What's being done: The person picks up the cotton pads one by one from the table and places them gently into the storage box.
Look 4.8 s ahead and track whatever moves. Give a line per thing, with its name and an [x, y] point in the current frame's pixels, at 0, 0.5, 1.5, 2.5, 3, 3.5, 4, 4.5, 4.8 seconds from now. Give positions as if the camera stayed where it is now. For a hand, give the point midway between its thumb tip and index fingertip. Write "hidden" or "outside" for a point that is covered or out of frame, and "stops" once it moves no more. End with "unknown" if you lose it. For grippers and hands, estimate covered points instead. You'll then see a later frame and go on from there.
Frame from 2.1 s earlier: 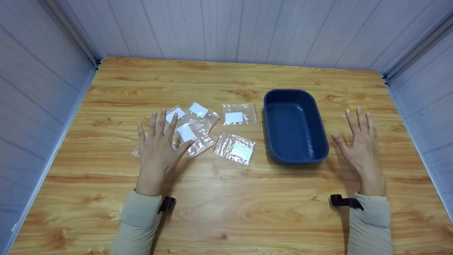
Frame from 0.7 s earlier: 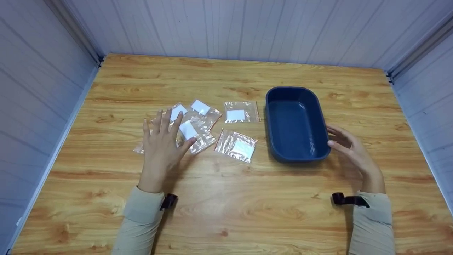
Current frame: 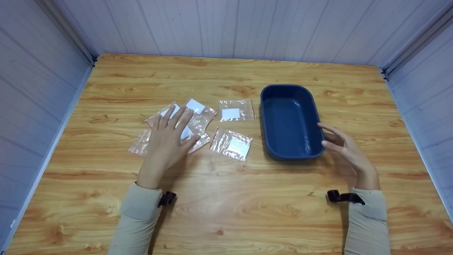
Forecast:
cotton pad in clear zip bag: [231, 145] [231, 145] [234, 145] [235, 145] [234, 147] [231, 148] [238, 142] [247, 135] [256, 132]
left hand: [193, 123] [206, 126] [223, 141] [222, 143] [220, 143] [220, 138] [223, 135] [230, 130] [237, 128]

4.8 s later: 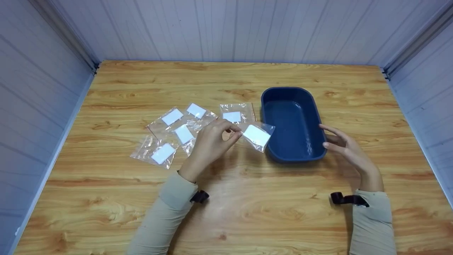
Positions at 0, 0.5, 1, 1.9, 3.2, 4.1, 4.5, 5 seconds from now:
cotton pad in clear zip bag: [257, 135] [273, 136] [289, 138] [297, 142] [290, 141] stops
left hand: [238, 131] [254, 131] [270, 132] [279, 137] [260, 138] [214, 132] [197, 135] [182, 139]

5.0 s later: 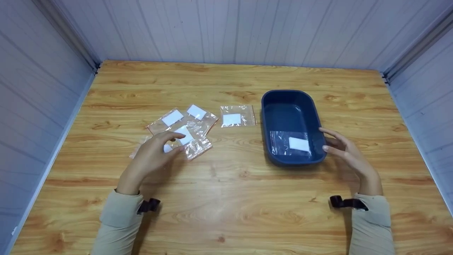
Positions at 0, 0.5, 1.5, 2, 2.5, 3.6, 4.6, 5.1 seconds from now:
cotton pad in clear zip bag: [141, 147] [141, 147] [141, 147] [157, 153] [157, 152] [157, 148] [165, 146] [175, 142]
left hand: [182, 141] [166, 143] [145, 149] [147, 151] [147, 148] [140, 148] [146, 143] [157, 140]

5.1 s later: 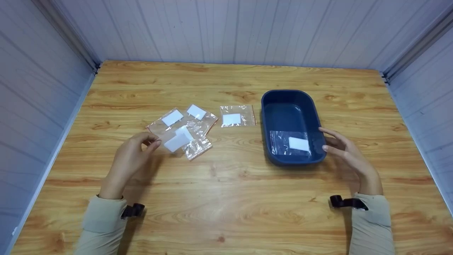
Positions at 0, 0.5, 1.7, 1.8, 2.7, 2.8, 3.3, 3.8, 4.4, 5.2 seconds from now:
cotton pad in clear zip bag: [175, 142] [188, 138] [225, 133] [229, 131] [257, 124] [261, 123] [273, 121] [282, 125] [283, 133] [278, 130]
left hand: [157, 140] [172, 137] [209, 130] [213, 129] [239, 123] [242, 123] [255, 121] [267, 121] [273, 125] [266, 123]

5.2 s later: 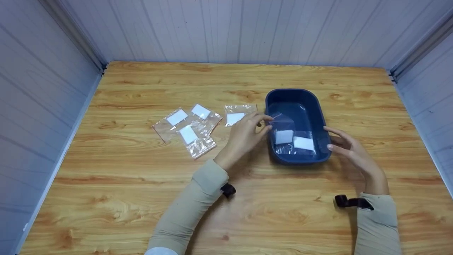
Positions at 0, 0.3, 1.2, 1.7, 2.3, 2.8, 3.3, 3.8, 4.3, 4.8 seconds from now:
left hand: [270, 122] [262, 122] [235, 127] [220, 134] [207, 143] [199, 146] [198, 148] [200, 146] [197, 140] [191, 132]

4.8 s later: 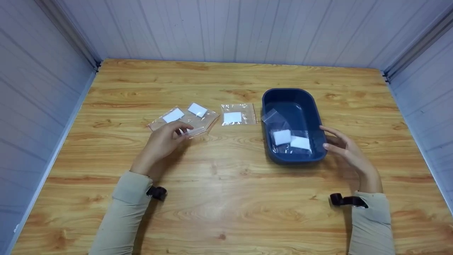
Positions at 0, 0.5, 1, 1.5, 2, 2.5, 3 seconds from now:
cotton pad in clear zip bag: [191, 134] [193, 130] [199, 131] [210, 131] [228, 128] [241, 124] [263, 117]
left hand: [188, 131] [186, 127] [193, 126] [205, 126] [221, 123] [232, 119] [248, 115]

